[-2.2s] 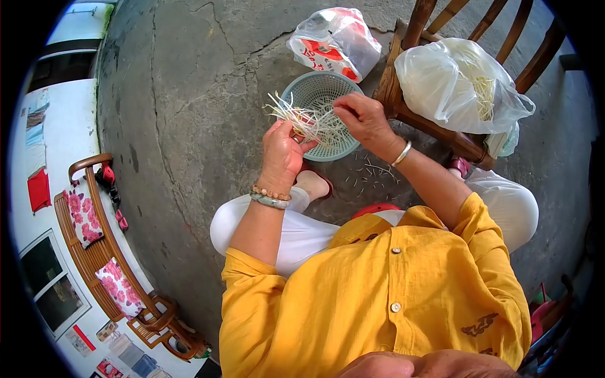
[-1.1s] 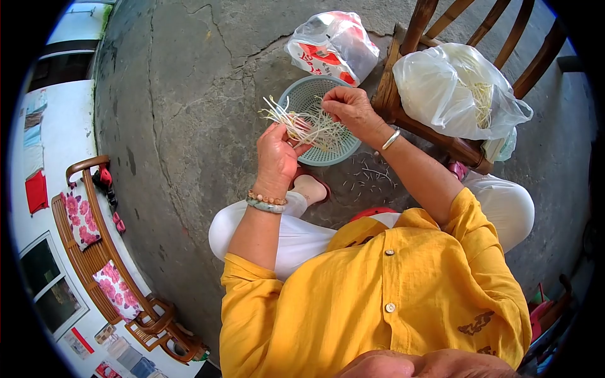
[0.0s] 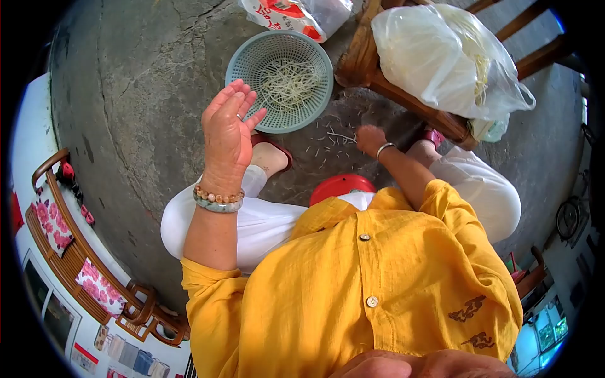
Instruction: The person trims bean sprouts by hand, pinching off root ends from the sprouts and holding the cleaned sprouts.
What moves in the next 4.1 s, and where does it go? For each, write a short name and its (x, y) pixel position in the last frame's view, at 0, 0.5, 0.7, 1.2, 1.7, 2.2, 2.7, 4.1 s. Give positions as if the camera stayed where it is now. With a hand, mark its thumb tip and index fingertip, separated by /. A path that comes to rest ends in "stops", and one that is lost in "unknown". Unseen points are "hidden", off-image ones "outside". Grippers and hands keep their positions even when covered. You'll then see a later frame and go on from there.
pale green and white cloth: (490, 129) (490, 129) (490, 129) (490, 129) (490, 129) (490, 129) (487, 120) (532, 192)
single long bean sprout: (342, 136) (343, 128) (338, 137) (313, 158) hidden hidden hidden hidden
left hand: (238, 91)/(242, 82) (228, 83)/(230, 75) (225, 85)/(228, 75) (208, 92)/(213, 79) (240, 94)/(247, 81) (346, 112)/(347, 102) (513, 342)/(539, 296) unknown
right hand: (361, 139)/(361, 138) (355, 147)/(356, 143) (358, 149)/(356, 144) (342, 152)/(337, 149) (353, 161)/(359, 153) (518, 113)/(514, 116) (493, 97)/(498, 98) (492, 220)/(489, 197)

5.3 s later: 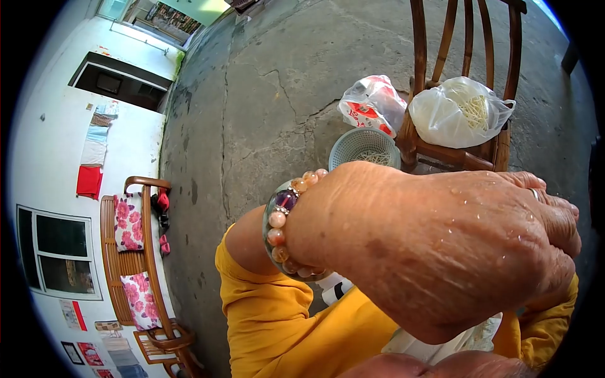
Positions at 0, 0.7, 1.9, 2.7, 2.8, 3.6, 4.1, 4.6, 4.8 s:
pale green and white cloth: (449, 344) (413, 345) (488, 182) (499, 161) (501, 159) (499, 144) (491, 148) stops
left hand: (492, 322)/(525, 319) (492, 287)/(540, 265) (462, 161)/(475, 150) (482, 156)/(488, 165) (486, 156)/(490, 163) (492, 152)/(490, 150) (491, 150)/(493, 135) (449, 137)/(454, 121) (443, 131)/(444, 118)
right hand: (488, 230)/(484, 222) (487, 229)/(484, 222) (493, 174)/(491, 175) (504, 151)/(504, 154) (505, 147)/(504, 148) (505, 131)/(507, 127) (492, 94)/(492, 94) (464, 122)/(464, 112) (472, 113)/(470, 109)

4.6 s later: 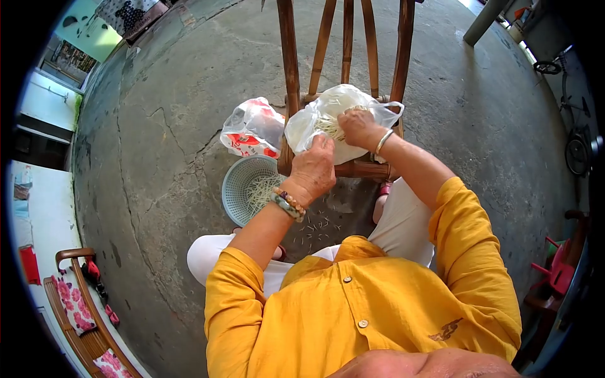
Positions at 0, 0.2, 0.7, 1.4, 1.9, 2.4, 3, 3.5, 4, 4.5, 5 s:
bunch of bean sprouts: hidden (334, 122) (351, 121) (369, 92) (286, 148) (248, 188) (251, 199) (266, 197) (291, 212) (269, 196) (272, 200)
left hand: (327, 161)/(331, 142) (319, 155)/(319, 141) (321, 150)/(317, 137) (325, 129)/(316, 111) (252, 148)/(282, 135) (242, 183)/(253, 169) (257, 189)/(263, 179) (276, 199)/(284, 187) (298, 220)/(311, 214) (279, 192)/(288, 189) (281, 199)/(287, 204)
right hand: (346, 134)/(345, 123) (353, 124)/(350, 120) (360, 104)/(364, 107) (368, 79)/(362, 81) (283, 141)/(275, 143) (247, 180)/(246, 176) (260, 202)/(255, 180) (274, 168)/(273, 173) (269, 157)/(271, 168) (280, 185)/(283, 192) (291, 178)/(289, 178)

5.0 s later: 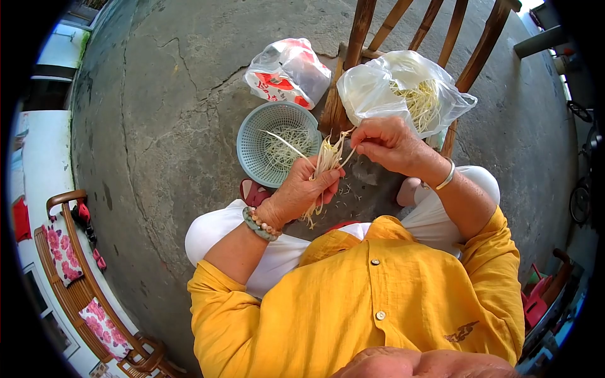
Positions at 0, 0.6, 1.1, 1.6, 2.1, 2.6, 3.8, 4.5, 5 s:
bunch of bean sprouts: (325, 170) (327, 176) (329, 175) (322, 173) (315, 167) (325, 176) (333, 189) (328, 181) (318, 169)
left hand: (339, 171)/(343, 178) (341, 183)/(345, 190) (341, 179)/(347, 189) (336, 172)/(342, 185) (330, 165)/(336, 173) (342, 177)/(341, 190) (346, 198)/(343, 209) (341, 183)/(341, 197) (333, 166)/(337, 177)
right hand: (360, 148)/(357, 148) (360, 143)/(354, 149) (356, 164)/(353, 166) (364, 148)/(368, 149) (361, 145)/(358, 152) (360, 164)/(358, 158) (359, 169)/(359, 181) (376, 134)/(368, 133) (346, 158)/(345, 159)

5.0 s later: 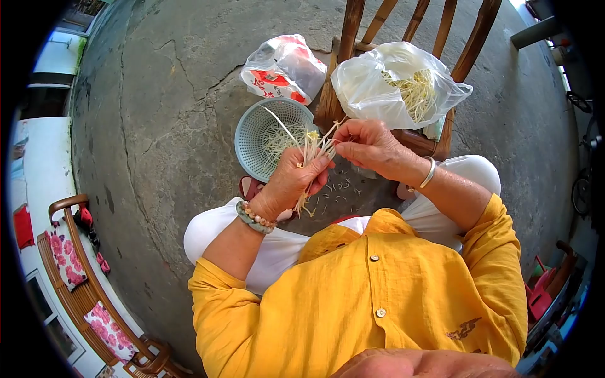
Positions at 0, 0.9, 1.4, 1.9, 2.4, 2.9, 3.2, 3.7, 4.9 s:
bunch of bean sprouts: (312, 161) (310, 164) (312, 161) (315, 162) (317, 163) (277, 145) (243, 151) (252, 154) (256, 170)
left hand: (328, 157)/(332, 168) (323, 165)/(332, 172) (326, 160)/(332, 166) (328, 163)/(335, 168) (327, 166)/(332, 172) (288, 140)/(298, 144) (257, 147)/(270, 148) (262, 152)/(271, 153) (266, 163)/(280, 168)
right hand: (339, 148)/(339, 150) (358, 120)/(350, 122) (338, 146)/(334, 148) (339, 148)/(339, 149) (342, 149)/(338, 145) (349, 132)/(347, 137) (345, 185)/(336, 166) (471, 105)/(470, 114) (300, 104)/(293, 99)

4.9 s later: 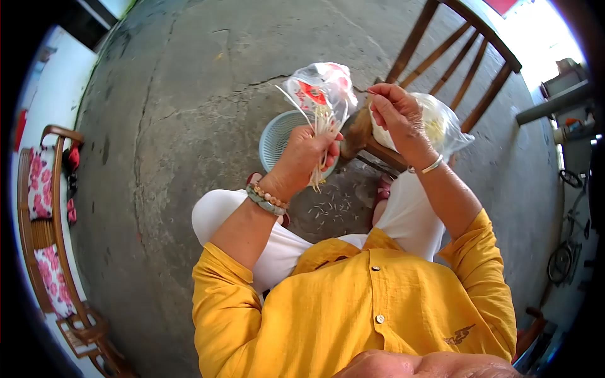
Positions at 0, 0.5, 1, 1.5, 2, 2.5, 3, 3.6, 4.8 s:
bunch of bean sprouts: (322, 135) (309, 147) (320, 146) (327, 153) (325, 162) (326, 157) (325, 156) (313, 159) (328, 182)
left hand: (334, 132)/(341, 140) (316, 148)/(320, 156) (328, 149)/(333, 158) (332, 159)/(333, 166) (329, 169)/(329, 176) (331, 161)/(330, 170) (333, 159)/(332, 169) (319, 154)/(330, 162) (329, 183)/(338, 195)
right hand: (375, 99)/(368, 95) (338, 126)/(325, 109) (351, 116)/(347, 117) (340, 132)/(337, 135) (343, 149)/(344, 145) (350, 135)/(347, 140) (345, 137)/(344, 135) (346, 129)/(343, 137) (340, 130)/(335, 137)

